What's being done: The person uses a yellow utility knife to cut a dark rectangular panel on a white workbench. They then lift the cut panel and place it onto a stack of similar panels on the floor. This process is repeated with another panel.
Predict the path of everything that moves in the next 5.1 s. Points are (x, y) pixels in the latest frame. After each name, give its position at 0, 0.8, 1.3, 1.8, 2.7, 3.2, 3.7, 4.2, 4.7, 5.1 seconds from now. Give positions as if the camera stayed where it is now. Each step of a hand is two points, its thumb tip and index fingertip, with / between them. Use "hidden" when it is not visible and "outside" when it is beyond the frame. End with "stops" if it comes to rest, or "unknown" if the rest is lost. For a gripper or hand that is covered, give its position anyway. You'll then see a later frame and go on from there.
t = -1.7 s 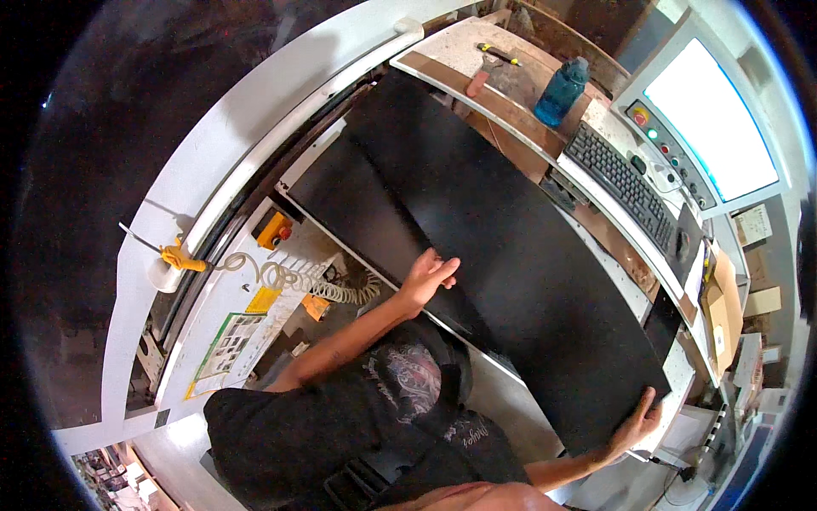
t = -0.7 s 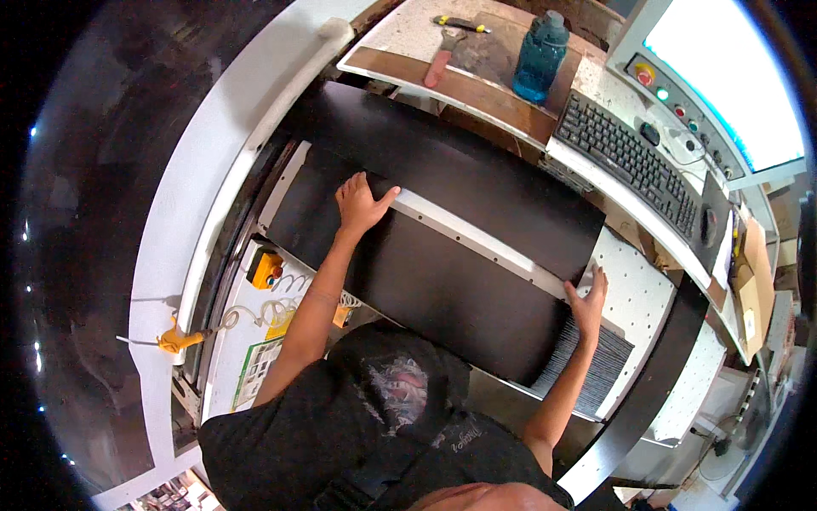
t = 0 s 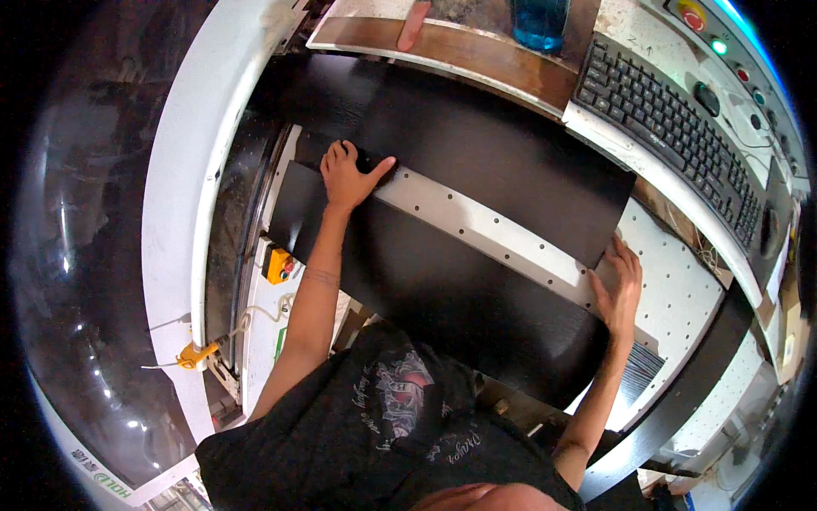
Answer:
plain black rectangular panel: (472, 143) (450, 134) (435, 121) (419, 122) (376, 116) (376, 116) (376, 116) (376, 116) hidden hidden
long black panel with drilled holes: (686, 390) (686, 390) (686, 390) (686, 390) (686, 390) (686, 390) (655, 421) (644, 418) (605, 427) (590, 440)
left hand: (391, 163)/(346, 143) (360, 141)/(337, 137) (373, 137)/(347, 131) (362, 126)/(360, 128) (424, 280)/(418, 278) (409, 274)/(404, 272) (419, 288)/(414, 281) (567, 441)/(568, 436) (679, 338)/(694, 309) (704, 325)/(704, 288)
right hand: (596, 275)/(610, 256) (579, 260)/(598, 229) (582, 256)/(603, 224) (592, 243)/(612, 224) (528, 342)/(538, 331) (561, 461)/(566, 481) (568, 454)/(569, 464) (575, 462)/(574, 455) (517, 501)/(518, 495) (482, 497)/(480, 492)

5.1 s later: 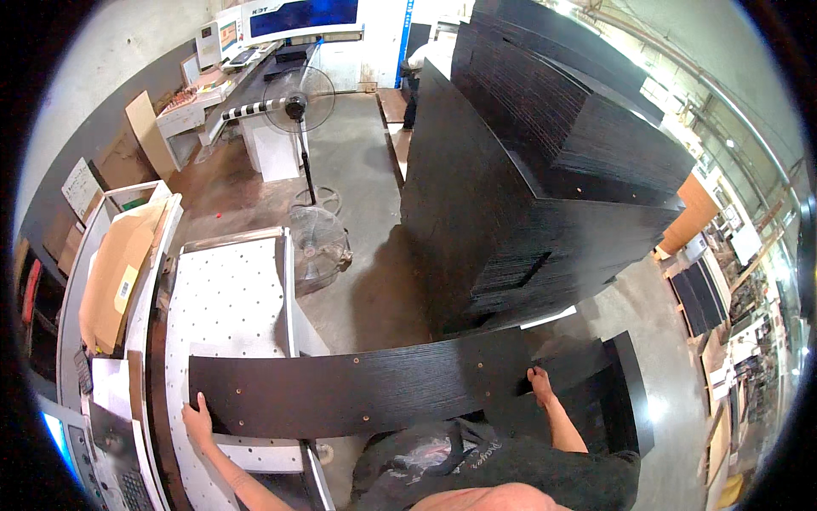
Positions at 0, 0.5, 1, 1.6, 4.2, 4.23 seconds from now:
long black panel with drilled holes: (361, 392) (366, 389) (421, 349) (510, 207) (524, 26) (527, 26)
left hand: (200, 394)/(190, 407) (193, 375)/(192, 394) (207, 296)/(212, 308) (307, 221)/(318, 239) (463, 15)/(470, 11) (468, 16)/(475, 12)
right hand: (528, 367)/(525, 374) (527, 353)/(532, 365) (617, 351)/(603, 373) (757, 241)/(755, 272) (556, 40)/(561, 57) (560, 42)/(564, 60)

